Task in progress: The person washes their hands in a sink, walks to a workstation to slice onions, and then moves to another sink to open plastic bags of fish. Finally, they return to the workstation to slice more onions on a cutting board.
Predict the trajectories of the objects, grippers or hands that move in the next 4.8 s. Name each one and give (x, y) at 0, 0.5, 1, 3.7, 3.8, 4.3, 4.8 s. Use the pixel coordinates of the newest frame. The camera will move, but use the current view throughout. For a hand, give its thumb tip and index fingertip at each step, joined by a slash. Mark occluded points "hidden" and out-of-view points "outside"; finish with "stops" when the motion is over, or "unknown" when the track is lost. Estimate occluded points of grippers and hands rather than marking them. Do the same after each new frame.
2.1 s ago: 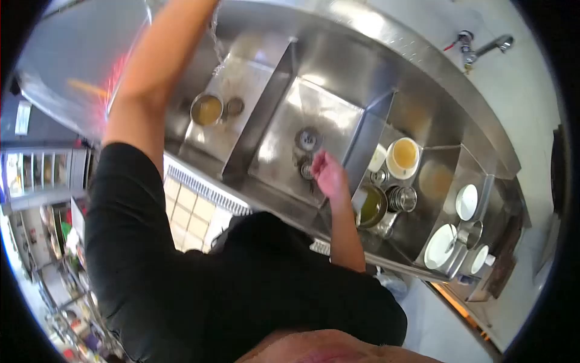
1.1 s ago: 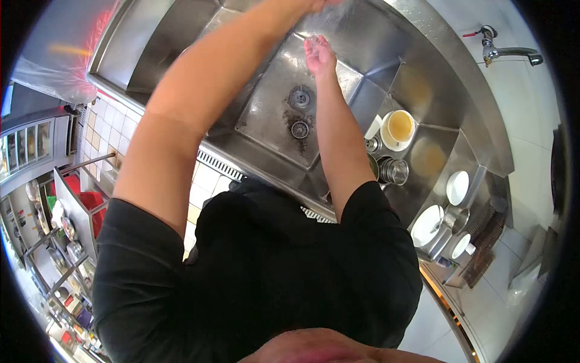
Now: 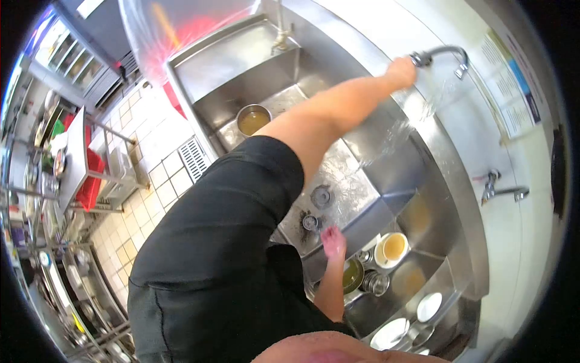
chrome swivel faucet with curved spout: (439, 54) (444, 67) (444, 67) hidden hidden hidden hidden
left hand: (409, 69)/(405, 67) (197, 159)/(202, 154) (117, 190)/(119, 186) (56, 142)/(57, 147) (54, 150)/(56, 155) (47, 170)/(49, 173) (46, 195)/(48, 198)
right hand: (337, 228)/(333, 225) (318, 214)/(314, 217) (227, 140)/(241, 145) (74, 116)/(75, 116) (65, 127)/(67, 127) (43, 153)/(44, 154) (36, 159)/(37, 160)

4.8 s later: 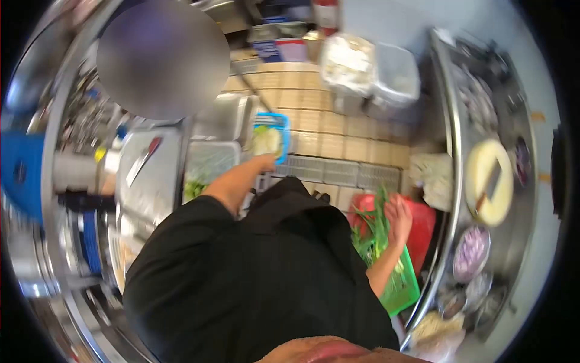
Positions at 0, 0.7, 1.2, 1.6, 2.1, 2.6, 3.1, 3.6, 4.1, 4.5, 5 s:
steel cleaver with wooden handle: (491, 182) (491, 182) (493, 179) (496, 186) (483, 198) (482, 206) (483, 198) (495, 178) (488, 179) (488, 187) (491, 181)
small peeled red onion: hidden hidden hidden hidden hidden (495, 197) (498, 177) stops
left hand: (271, 171)/(269, 167) (361, 74)/(360, 75) (504, 116)/(504, 118) (519, 182)/(520, 178) (524, 178)/(524, 177) (490, 190)/(494, 191) (489, 175)/(490, 177) (493, 173)/(495, 174) (491, 173)/(495, 175) (488, 174)/(492, 177) (487, 171)/(490, 174)
right hand: (399, 200)/(397, 195) (455, 186)/(452, 188) (482, 195)/(485, 196) (483, 187)/(484, 193) (473, 183)/(468, 190) (472, 201)/(466, 202) (474, 195)/(469, 200) (486, 179)/(483, 186) (478, 180)/(477, 186) (479, 188)/(476, 195) (481, 183)/(478, 188)

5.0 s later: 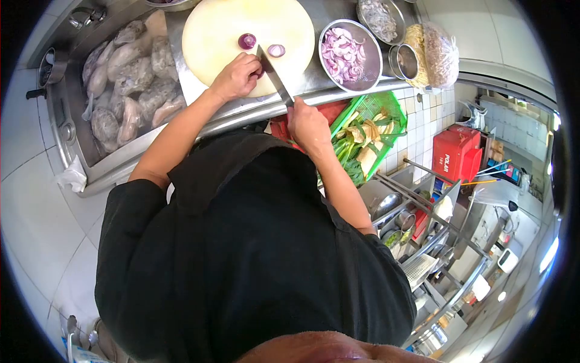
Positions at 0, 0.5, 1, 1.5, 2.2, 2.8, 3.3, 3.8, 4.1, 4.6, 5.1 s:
steel cleaver with wooden handle: (275, 77) (272, 76) (274, 76) (271, 78) (266, 80) (264, 79) (266, 94) (268, 78) (262, 77) (259, 79) (257, 79)
small peeled red onion: (257, 70) (256, 72) (254, 72) (253, 74) (252, 73) (253, 75) (264, 71) (249, 76) stops
left hand: (253, 78)/(256, 71) (252, 77)/(255, 71) (255, 75)/(257, 66) (252, 77)/(254, 71) (253, 76)/(254, 70) (252, 74)/(253, 71) (284, 50)/(283, 41) (249, 82)/(248, 70) (243, 84)/(248, 75) (243, 84)/(247, 76) (245, 83)/(244, 75)
right hand: (291, 110)/(297, 109) (287, 110)/(294, 111) (288, 104)/(296, 105) (285, 109)/(293, 110) (282, 109)/(289, 111) (281, 107)/(289, 108) (278, 112)/(286, 112) (284, 106)/(291, 107) (280, 107)/(287, 108) stops

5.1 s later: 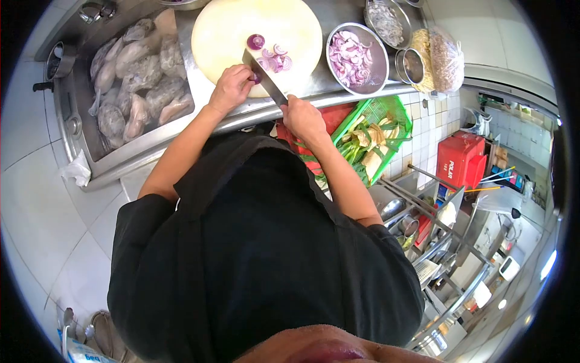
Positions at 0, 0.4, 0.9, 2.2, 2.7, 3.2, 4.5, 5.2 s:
steel cleaver with wooden handle: (266, 79) (276, 74) (272, 76) (272, 86) (276, 72) (272, 72) (267, 76) (276, 74)
small peeled red onion: (256, 42) (256, 42) (256, 42) (257, 44) (256, 66) stops
left hand: (253, 83)/(252, 75) (264, 79)/(259, 70) (259, 80)/(259, 74) (255, 46)/(262, 38) (255, 70)/(256, 61) (260, 72)/(261, 61) (252, 78)/(255, 71) (256, 76)/(256, 69)

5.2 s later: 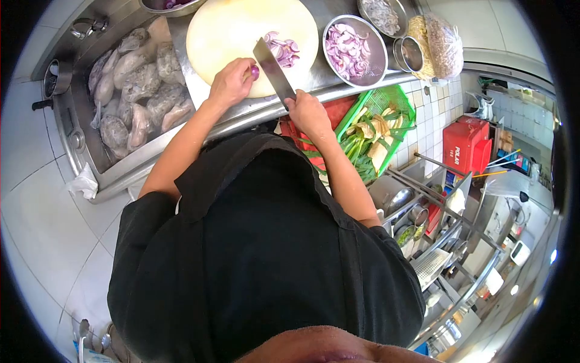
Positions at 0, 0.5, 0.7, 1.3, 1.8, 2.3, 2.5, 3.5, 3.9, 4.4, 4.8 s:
steel cleaver with wooden handle: (274, 73) (271, 72) (269, 72) (267, 73) (269, 92) (278, 77) (283, 79) (269, 69) stops
small peeled red onion: (254, 71) (257, 72) (255, 72) (255, 74) (264, 56) (275, 37) (254, 72) (258, 73) stops
left hand: (255, 76)/(254, 69) (256, 76)/(257, 70) (255, 76)/(257, 71) (252, 75)/(255, 70) (277, 52)/(277, 46) (278, 47)/(275, 32) (257, 75)/(255, 63) (255, 79)/(256, 69) (254, 79)/(255, 70) (256, 78)/(257, 69) (257, 75)/(259, 69)
right hand: (288, 100)/(297, 101) (285, 104)/(292, 105) (284, 103)/(291, 105) (282, 106)/(290, 108) (279, 108)/(287, 109) (290, 100)/(297, 100) (293, 96)/(300, 97) (285, 101)/(291, 102) stops

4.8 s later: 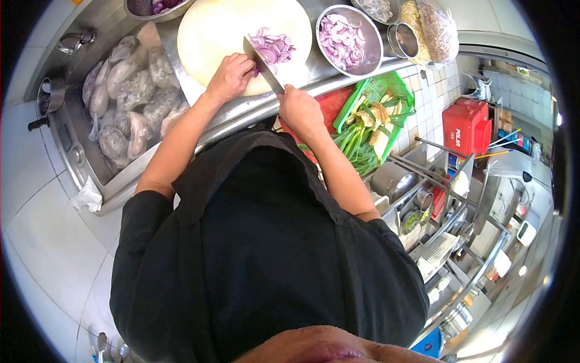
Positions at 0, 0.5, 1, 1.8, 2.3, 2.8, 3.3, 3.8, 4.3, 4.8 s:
steel cleaver with wooden handle: (264, 66) (262, 67) (260, 67) (321, 77) (288, 81) (355, 71) (338, 66) (295, 72) (378, 82) (358, 77)
small pile of red onion slices: (274, 48) (274, 48) (274, 48) (271, 51) (267, 48) (340, 35) hidden hidden hidden hidden
left hand: (253, 73)/(254, 67) (251, 72)/(252, 67) (250, 72)/(251, 67) (274, 61)/(268, 37) (290, 49)/(281, 33) (361, 42)/(358, 29) (283, 33)/(275, 24) (294, 49)/(277, 32) (290, 44)/(293, 36) (246, 65)/(246, 63)
right hand: (281, 97)/(288, 98) (279, 98)/(287, 99) (279, 95)/(287, 96) (342, 100)/(345, 96) (291, 89)/(296, 96) (352, 87)/(350, 86) (343, 97)/(341, 96) (304, 98)/(303, 98) (369, 107)/(367, 108) (354, 104)/(354, 106)

